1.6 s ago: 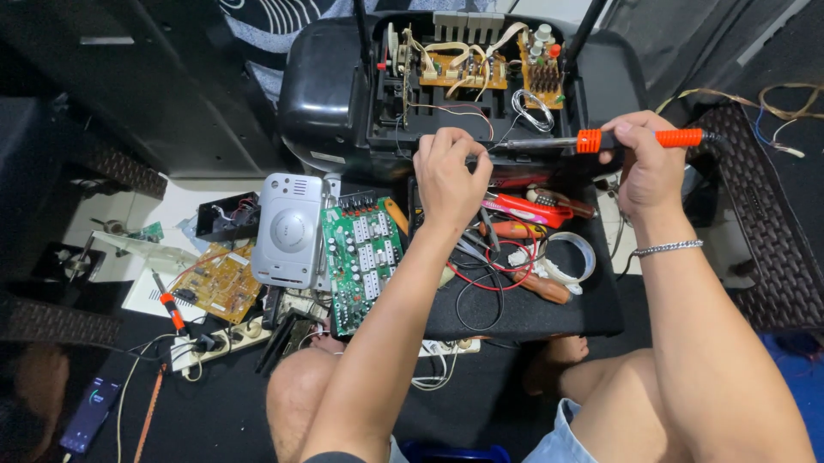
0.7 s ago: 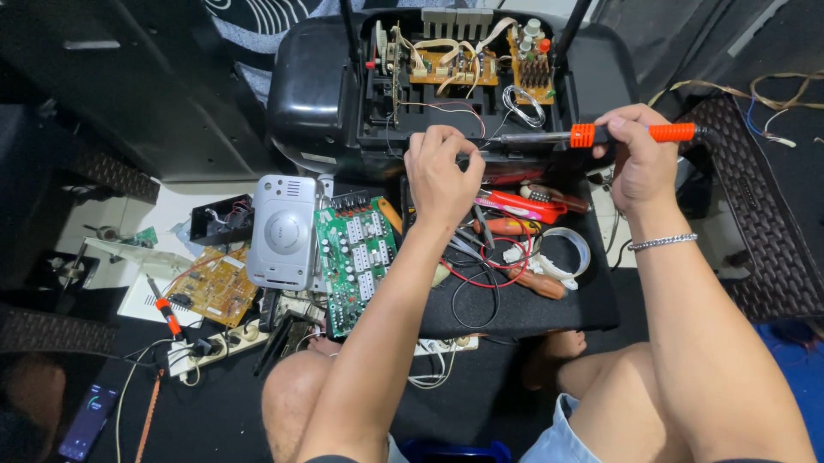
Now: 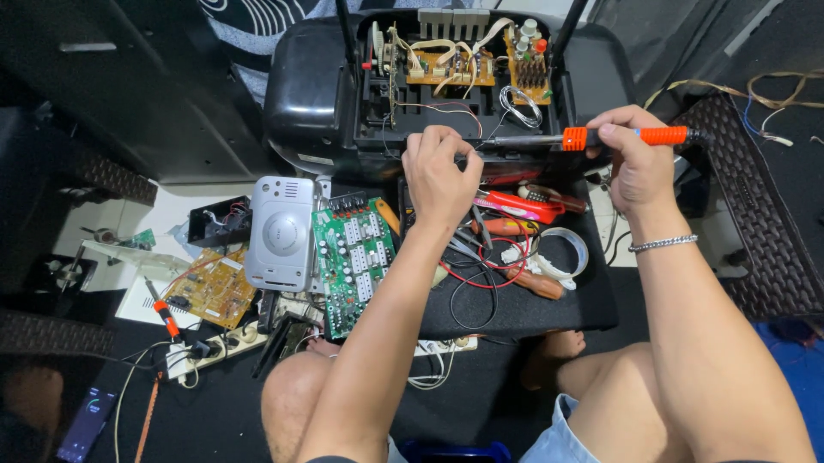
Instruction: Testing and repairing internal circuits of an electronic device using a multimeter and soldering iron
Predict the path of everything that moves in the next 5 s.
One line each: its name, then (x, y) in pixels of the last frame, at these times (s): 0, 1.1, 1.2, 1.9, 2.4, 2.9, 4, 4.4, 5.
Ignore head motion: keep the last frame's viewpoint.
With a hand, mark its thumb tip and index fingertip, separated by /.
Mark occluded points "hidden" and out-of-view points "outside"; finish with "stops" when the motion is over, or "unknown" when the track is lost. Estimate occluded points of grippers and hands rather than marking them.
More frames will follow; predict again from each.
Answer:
orange-handled soldering iron: (588, 138) (591, 138) (592, 138) (592, 138) (596, 132) (595, 136) hidden hidden (715, 130)
left hand: (472, 155)/(469, 159) (473, 154)/(470, 157) (473, 154)/(470, 157) (473, 152)/(470, 155) (477, 146)/(474, 151) (471, 151)/(469, 156) (461, 141)/(445, 137) (459, 134)/(446, 138) (463, 128)/(461, 127)
right hand: (608, 133)/(600, 125) (611, 134)/(604, 125) (611, 134)/(604, 125) (613, 133)/(604, 126) (619, 130)/(612, 120) (621, 132)/(626, 121) (721, 146)/(683, 148) (706, 141)/(702, 139) (750, 127)/(727, 126)

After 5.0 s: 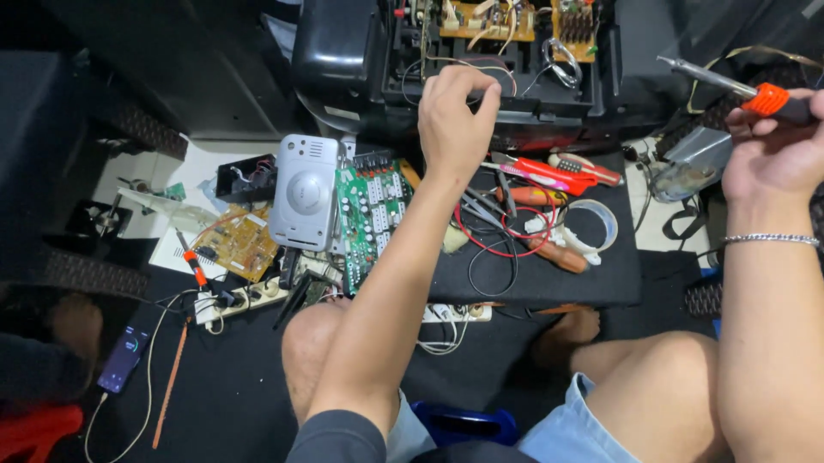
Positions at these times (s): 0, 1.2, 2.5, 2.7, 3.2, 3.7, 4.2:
orange-handled soldering iron: (783, 105) (638, 92) (630, 95) (629, 94) (632, 96) (764, 97) (805, 206)
left hand: (493, 92)/(490, 91) (494, 90)/(495, 92) (488, 91)/(490, 92) (488, 91)/(488, 93) (488, 95)/(488, 97) (496, 84)/(493, 83) (517, 55)/(514, 51)
right hand: outside/(798, 101) (672, 86)/(658, 78) (662, 88)/(647, 81) (659, 88)/(646, 81) (664, 90)/(650, 83) (813, 94)/(798, 85) outside/(822, 201)

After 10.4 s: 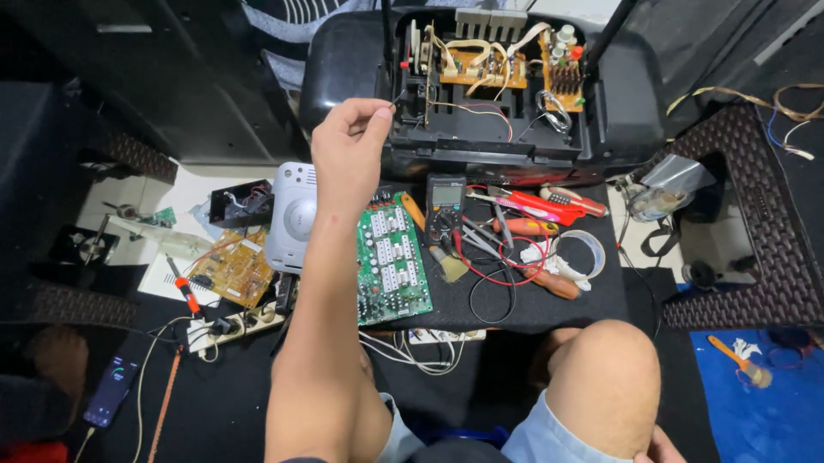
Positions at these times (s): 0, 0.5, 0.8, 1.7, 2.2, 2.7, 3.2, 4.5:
left hand: (383, 115)/(389, 108) (387, 124)/(393, 118) (385, 118)/(393, 112) (432, 137)/(413, 157) (446, 120)/(445, 124) (405, 119)/(410, 119) (418, 101)/(417, 97) (232, 170)/(212, 158)

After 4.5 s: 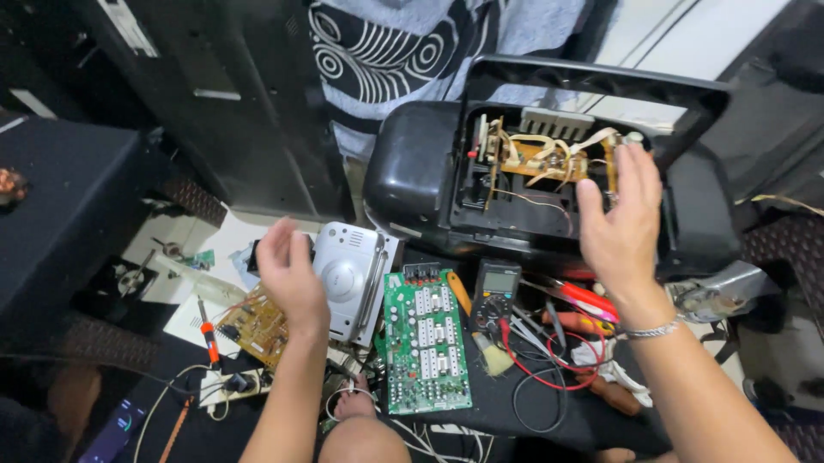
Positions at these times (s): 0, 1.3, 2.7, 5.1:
left hand: (302, 235)/(285, 222) (520, 112)/(527, 107) (521, 116)/(541, 116) unknown
right hand: (582, 183)/(618, 148) (635, 293)/(628, 282) (593, 327)/(582, 305) (540, 346)/(538, 344)

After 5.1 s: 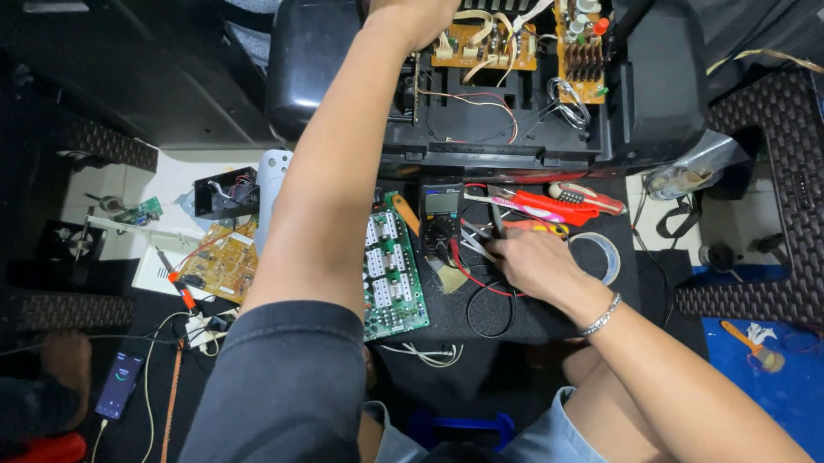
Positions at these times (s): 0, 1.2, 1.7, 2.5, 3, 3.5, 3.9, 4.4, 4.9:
pink and white toothbrush: (518, 207) (501, 216) (509, 216) stops
slim metal tweezers: (497, 220) (497, 220) hidden hidden (614, 174) (530, 176) (521, 173) (539, 110) (484, 15)
right hand: (501, 261)/(500, 258) (530, 235)/(529, 228) (471, 240)/(473, 241) (474, 243)/(471, 234) (626, 142)/(618, 138) (538, 196)/(525, 168) (532, 195)/(519, 177) (542, 146)/(534, 113) (498, 35)/(493, 34)

